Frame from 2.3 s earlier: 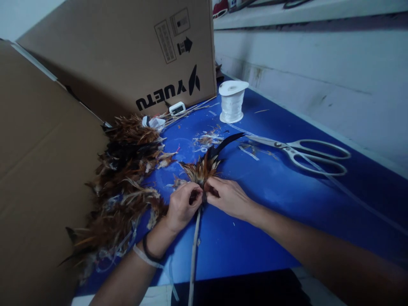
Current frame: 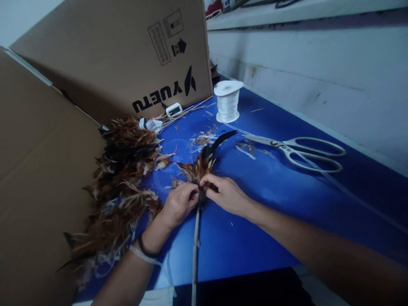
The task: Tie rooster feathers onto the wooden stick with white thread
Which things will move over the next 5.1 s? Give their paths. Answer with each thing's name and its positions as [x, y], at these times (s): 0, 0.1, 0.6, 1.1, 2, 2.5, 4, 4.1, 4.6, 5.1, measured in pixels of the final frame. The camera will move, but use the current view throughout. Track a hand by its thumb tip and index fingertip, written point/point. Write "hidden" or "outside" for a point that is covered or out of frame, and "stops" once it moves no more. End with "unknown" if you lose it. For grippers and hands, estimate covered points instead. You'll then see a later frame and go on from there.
left hand: [195, 194]/[199, 190] [196, 194]/[199, 191] [197, 194]/[201, 193] [196, 193]/[199, 191] [197, 193]/[200, 192] [197, 193]/[200, 191] [198, 192]/[194, 180] [199, 192]/[196, 179] [200, 189]/[201, 189] [200, 189]/[200, 190]

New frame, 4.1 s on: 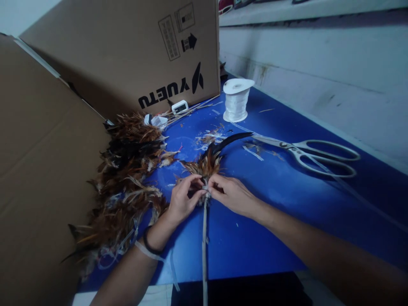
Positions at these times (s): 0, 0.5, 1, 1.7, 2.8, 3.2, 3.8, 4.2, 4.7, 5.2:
left hand: [205, 191]/[202, 178] [206, 188]/[207, 188] [206, 188]/[205, 188] [205, 187]/[204, 188] [207, 188]/[206, 190] [203, 188]/[201, 192] [204, 191]/[202, 196] [206, 188]/[199, 188] [208, 192]/[205, 191] [204, 191]/[208, 193]

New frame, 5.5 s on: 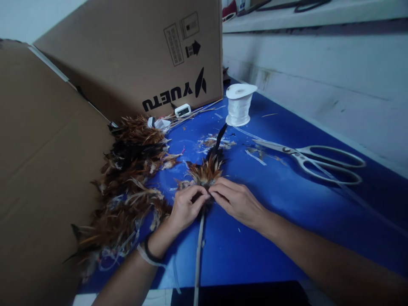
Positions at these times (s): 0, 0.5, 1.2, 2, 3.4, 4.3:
left hand: [208, 195]/[208, 196] [208, 196]/[202, 196] [202, 195]/[203, 198] [202, 193]/[205, 190] [201, 194]/[193, 184] [206, 195]/[197, 186]

